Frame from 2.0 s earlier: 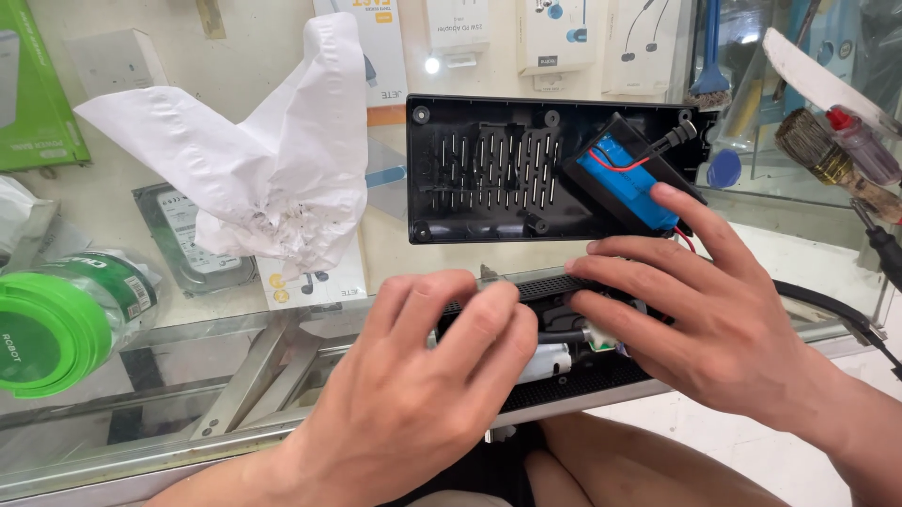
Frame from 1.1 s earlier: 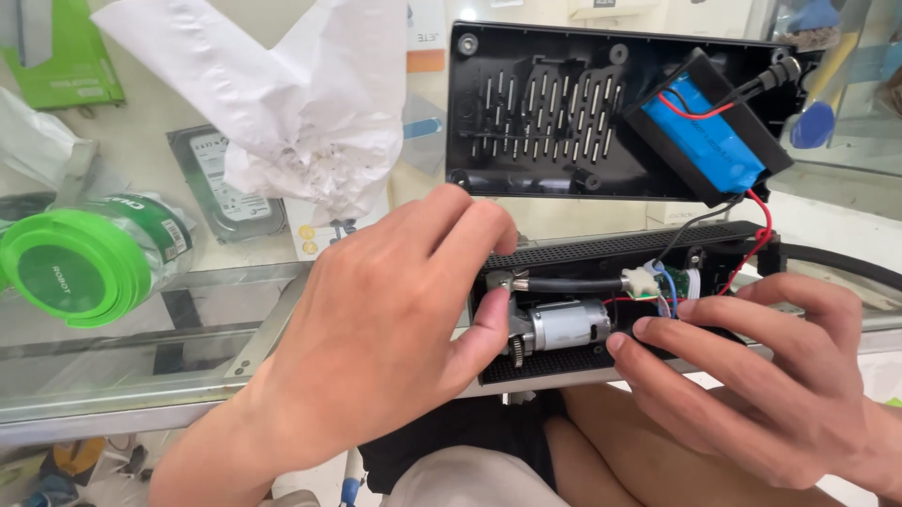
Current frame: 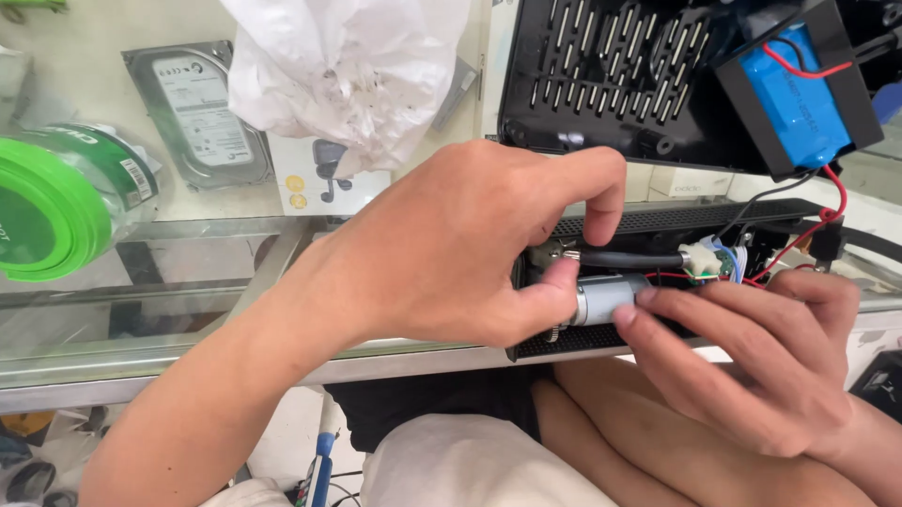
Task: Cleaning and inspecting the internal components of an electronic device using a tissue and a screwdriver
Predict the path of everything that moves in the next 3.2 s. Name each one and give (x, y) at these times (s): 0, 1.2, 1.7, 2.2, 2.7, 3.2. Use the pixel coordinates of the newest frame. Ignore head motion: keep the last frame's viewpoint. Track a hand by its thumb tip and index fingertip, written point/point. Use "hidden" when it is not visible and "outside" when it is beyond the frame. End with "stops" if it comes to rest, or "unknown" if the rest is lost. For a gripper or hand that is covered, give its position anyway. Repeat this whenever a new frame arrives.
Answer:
crumpled white tissue: (345, 73) outside outside (657, 85) (593, 72) outside
left hand: (565, 279)/(581, 241) (564, 251)/(569, 191) (425, 66)/(432, 46) (662, 181)/(687, 171) (623, 150)/(615, 148) outside
right hand: (636, 326)/(630, 319) (858, 370)/(875, 335) (891, 361)/outside (765, 277)/(901, 147) (750, 176)/(756, 110) outside

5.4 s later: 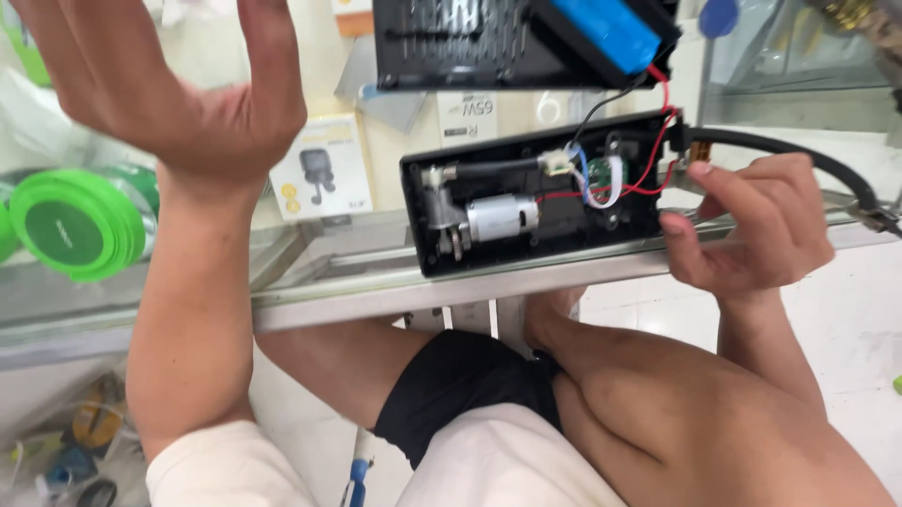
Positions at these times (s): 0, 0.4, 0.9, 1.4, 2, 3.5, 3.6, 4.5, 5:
left hand: outside (399, 41)/(386, 18) (425, 65)/outside outside (403, 2)/outside outside outside outside outside
right hand: (675, 215)/(700, 167) (767, 239)/(765, 200) (718, 225)/(711, 201) (712, 221)/(714, 195) (729, 241)/(714, 218) (696, 227)/(691, 212) (694, 226)/(694, 211) stops

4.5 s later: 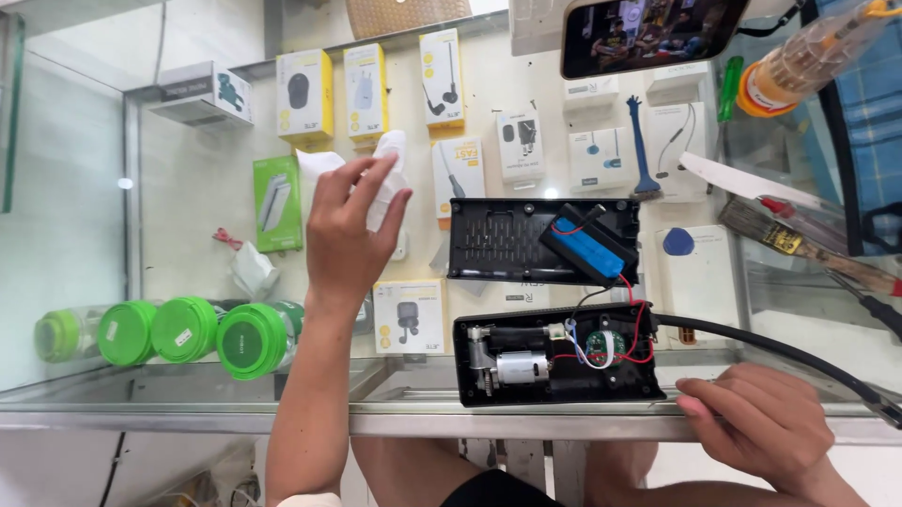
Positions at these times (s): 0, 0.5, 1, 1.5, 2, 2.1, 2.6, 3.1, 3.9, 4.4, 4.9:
crumpled white tissue: (378, 180) (349, 168) (358, 184) (320, 198) stops
left hand: (400, 188)/(390, 154) (380, 192)/(376, 191) (374, 191)/(355, 150) (406, 195)/(380, 163) (409, 197)/(403, 175) (411, 199)/(405, 177) (419, 204)/(415, 184) (430, 209)/(427, 188) (433, 211)/(430, 192) stops
right hand: (685, 395)/(688, 387) (687, 393)/(691, 384) (674, 396)/(682, 384) (672, 396)/(683, 391) (669, 398)/(681, 393) (673, 394)/(684, 390) (674, 390)/(685, 388) (725, 453)/(720, 459) (659, 423)/(665, 429) (649, 420)/(658, 402) (643, 416)/(654, 402)

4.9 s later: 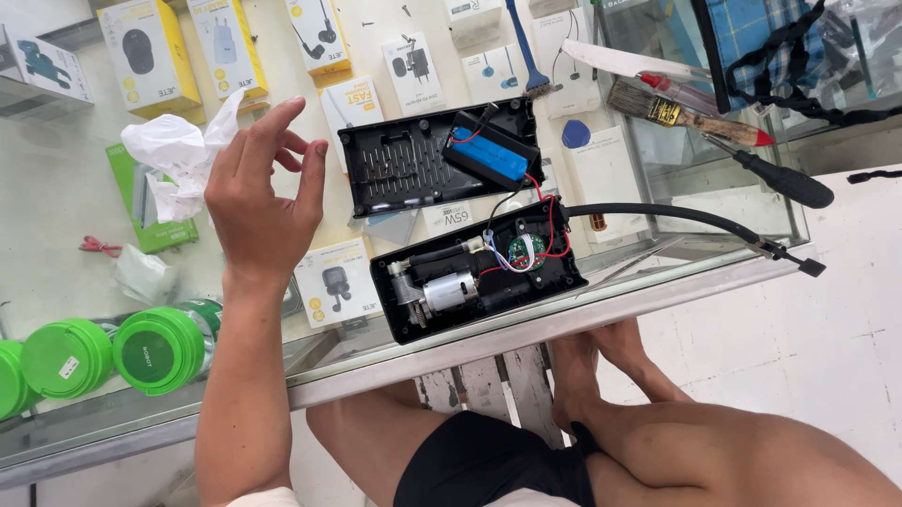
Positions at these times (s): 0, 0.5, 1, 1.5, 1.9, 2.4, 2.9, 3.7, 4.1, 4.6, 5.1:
left hand: (316, 136)/(301, 110) (313, 135)/(299, 109) (312, 136)/(298, 106) (317, 138)/(302, 109) (310, 135)/(308, 110) (329, 136)/(319, 157) (339, 148)/(299, 202) (351, 154)/(333, 190) (371, 159)/(363, 178) (372, 163)/(366, 184) (378, 167)/(370, 183)
right hand: (577, 320)/(585, 305) (586, 319)/(590, 311) (630, 320)/(629, 332) (626, 323)/(629, 338) (658, 316)/(653, 327) (672, 308)/(677, 273) (622, 207)/(614, 205) (593, 212)/(584, 204) (557, 214)/(581, 201) (561, 203)/(573, 212) (552, 211)/(572, 212)

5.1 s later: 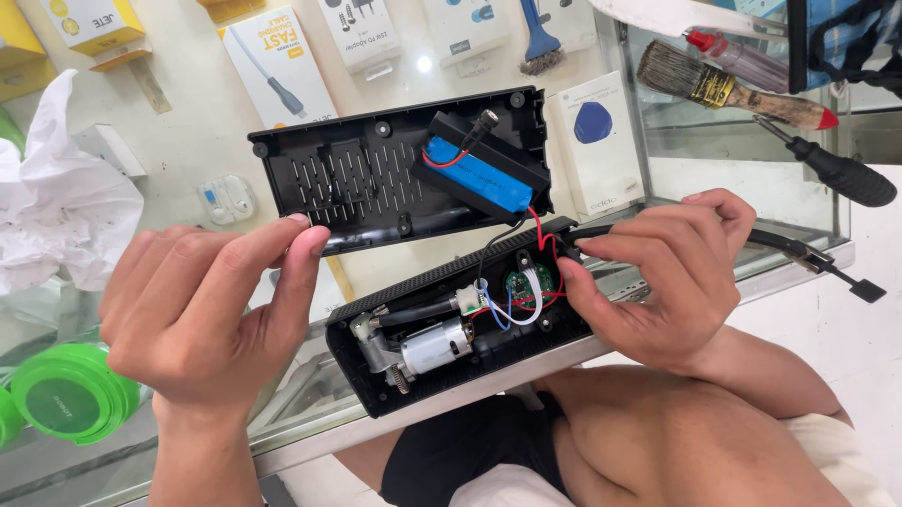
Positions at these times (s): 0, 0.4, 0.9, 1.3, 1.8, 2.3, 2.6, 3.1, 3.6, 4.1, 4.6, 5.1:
screwdriver with clear and red handle: (736, 58) (736, 58) (736, 58) (736, 58) (736, 58) (736, 58) (702, 61) (722, 66) (667, 342) (621, 351) (601, 350) (564, 366)
left hand: (308, 218)/(301, 236) (309, 218)/(305, 238) (309, 218)/(305, 235) (317, 218)/(308, 229) (339, 231)/(330, 235) (311, 226)/(252, 303) (294, 205)/(273, 191) (311, 197)/(212, 115) (387, 266)/(362, 225) (383, 271)/(361, 239) (381, 272)/(360, 240) (399, 289)/(355, 304)
right hand: (564, 249)/(590, 248) (566, 253)/(592, 256) (566, 254)/(593, 256) (569, 253)/(591, 244) (663, 319)/(684, 301) (802, 191)/(821, 159) (724, 62)/(758, 66) (728, 63)/(715, 52) (700, 335)/(655, 307) (690, 379)/(624, 333) (662, 401)/(592, 335) (576, 378)/(591, 335)

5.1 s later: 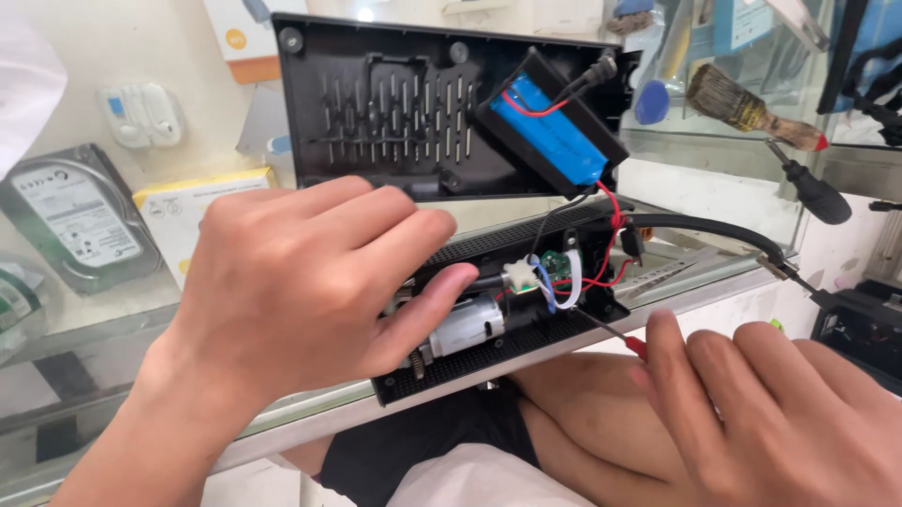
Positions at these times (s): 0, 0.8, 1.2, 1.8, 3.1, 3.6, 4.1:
screwdriver with clear and red handle: (637, 345) (641, 340) (577, 331) (584, 316) (612, 440) (607, 420) (610, 416)
left hand: (461, 245)/(404, 258) (458, 244)/(383, 263) (456, 241)/(379, 266) (462, 243)/(390, 255) (500, 466)/(494, 383) (548, 434)/(475, 438) (532, 416)/(498, 407)
right hand: (649, 359)/(662, 314) (753, 367)/(651, 307) (475, 397)/(630, 378) (657, 329)/(639, 312) (620, 406)/(625, 364) (637, 399)/(607, 339) (608, 396)/(601, 319)

